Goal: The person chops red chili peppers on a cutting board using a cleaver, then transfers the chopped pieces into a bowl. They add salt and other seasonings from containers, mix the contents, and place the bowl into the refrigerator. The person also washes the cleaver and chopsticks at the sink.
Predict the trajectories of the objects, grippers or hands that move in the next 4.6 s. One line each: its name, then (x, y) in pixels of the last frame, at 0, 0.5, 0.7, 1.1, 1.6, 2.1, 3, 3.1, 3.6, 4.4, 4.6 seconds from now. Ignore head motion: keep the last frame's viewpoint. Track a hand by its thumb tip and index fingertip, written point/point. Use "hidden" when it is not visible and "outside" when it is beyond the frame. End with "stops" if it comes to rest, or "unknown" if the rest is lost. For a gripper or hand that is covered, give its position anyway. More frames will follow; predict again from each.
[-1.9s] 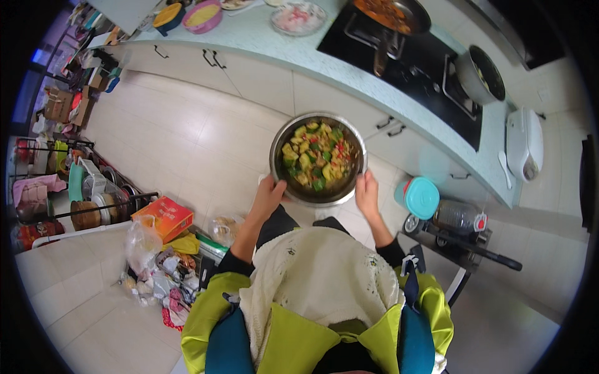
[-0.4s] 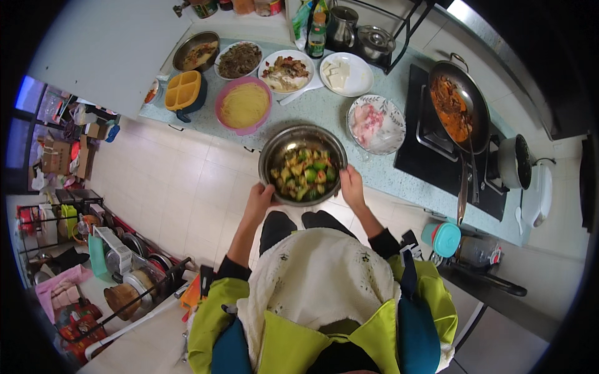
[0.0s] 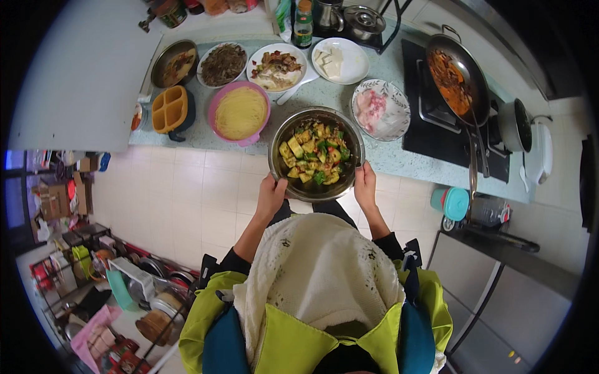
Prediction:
steel bowl of cucumber salad: (316, 154) (349, 176) (380, 198) (477, 229) (520, 172) (520, 157) (520, 157) (520, 157) (520, 157) hidden hidden
left hand: (282, 171)/(286, 170) (299, 177)/(306, 171) (333, 193)/(339, 189) (405, 202)/(407, 196) (409, 166)/(411, 162) (430, 207)/(428, 201) (343, 307)/(346, 303) (334, 308)/(331, 306) (268, 282)/(264, 277) (167, 251)/(167, 248) (142, 247)/(144, 243)
right hand: (356, 161)/(354, 163) (362, 205)/(360, 204) (381, 225)/(377, 223) (467, 248)/(464, 250) (509, 181)/(508, 183) (505, 169)/(503, 166) (386, 229)/(385, 233) (367, 237)/(362, 238) (276, 205)/(278, 214) (189, 141)/(193, 128) (184, 155)/(188, 145)

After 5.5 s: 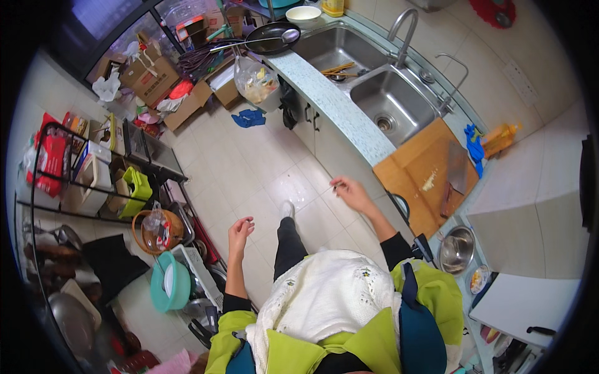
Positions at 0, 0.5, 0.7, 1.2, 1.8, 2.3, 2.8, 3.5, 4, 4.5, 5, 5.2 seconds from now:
left hand: (247, 223)/(243, 214) (274, 94)/(280, 88) (307, 76)/(313, 69) (384, 54)/(382, 63) (393, 78)/(392, 83) (395, 95)/(398, 98) (384, 83)/(382, 90) (374, 80)/(377, 82) (282, 59)/(287, 50) (232, 61)/(239, 41) (228, 58)/(236, 49) (227, 64)/(234, 62)
right hand: (338, 187)/(333, 183) (395, 100)/(392, 98) (408, 92)/(407, 93) (391, 69)/(391, 69) (390, 72)/(390, 73) (394, 84)/(390, 83) (382, 88)/(382, 88) (380, 92)/(383, 93) (364, 105)/(366, 104) (336, 83)/(338, 78) stops

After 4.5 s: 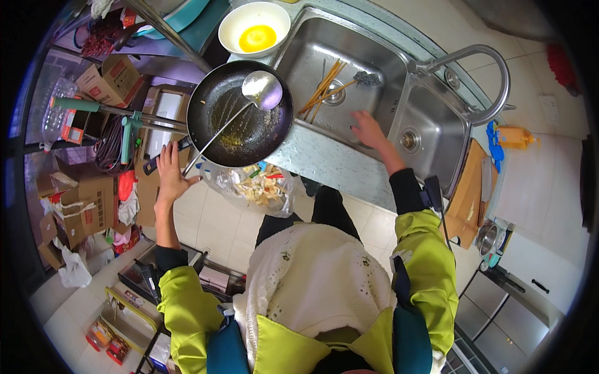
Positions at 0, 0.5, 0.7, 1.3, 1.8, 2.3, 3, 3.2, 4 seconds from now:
black frying pan: (240, 113) (240, 112) (239, 118) (242, 125) (332, 81) (339, 85) (345, 82) stops
long steel ladle: (241, 112) (237, 112) (234, 118) (231, 121) (314, 84) (330, 93) (345, 93) stops
bunch of wooden chopsticks: (322, 90) (322, 90) (322, 92) (330, 74) (403, 77) (386, 115) (336, 35) (325, 49) (289, 57)
small metal spoon: (324, 70) (324, 70) hidden hidden hidden (375, 146) hidden hidden (352, 89)
left hand: (195, 178)/(175, 141) (188, 181)/(183, 155) (199, 195)/(199, 178) (205, 212)/(202, 203) (285, 142)/(278, 143) (340, 122)/(339, 127) (333, 25)/(334, 31) (328, 44)/(331, 46) (277, 44)/(284, 57)
right hand: (355, 127)/(352, 115) (328, 98)/(320, 89) (327, 94)/(322, 89) (337, 79)/(337, 77) (395, 91)/(400, 90) (377, 111)/(373, 111) (379, 66)/(372, 61) (363, 75)/(363, 69) (403, 95)/(392, 92)

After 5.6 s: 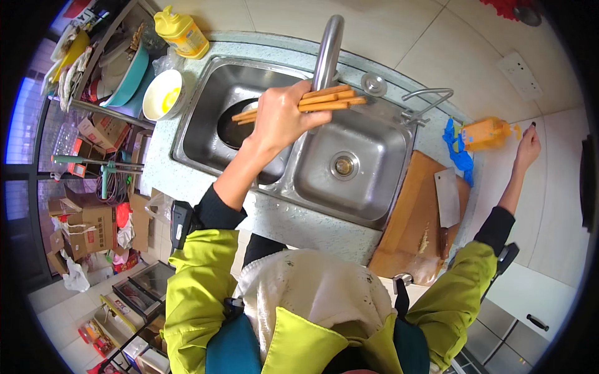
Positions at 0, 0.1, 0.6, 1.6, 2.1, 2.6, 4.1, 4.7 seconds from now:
bunch of wooden chopsticks: (299, 105) (281, 95) (215, 89) (267, 112) (262, 109) (218, 112) (218, 114) (250, 125)
curved steel faucet spout: (333, 28) (325, 23) (287, 23) stops
steel faucet lever: hidden hidden (313, 85) (296, 83) stops
left hand: (328, 114)/(310, 100) (297, 101)/(285, 87) (227, 83)/(228, 87) (273, 111)/(274, 113) (269, 109)/(272, 107) (223, 95)/(235, 88) (208, 99)/(221, 91) (191, 113)/(198, 116)
right hand: (528, 128)/(524, 138) (501, 132)/(497, 140) (322, 88)/(329, 94) (279, 95)/(281, 105) (273, 93)/(274, 99) (192, 104)/(207, 95) (216, 112)/(229, 92) (261, 125)/(266, 125)

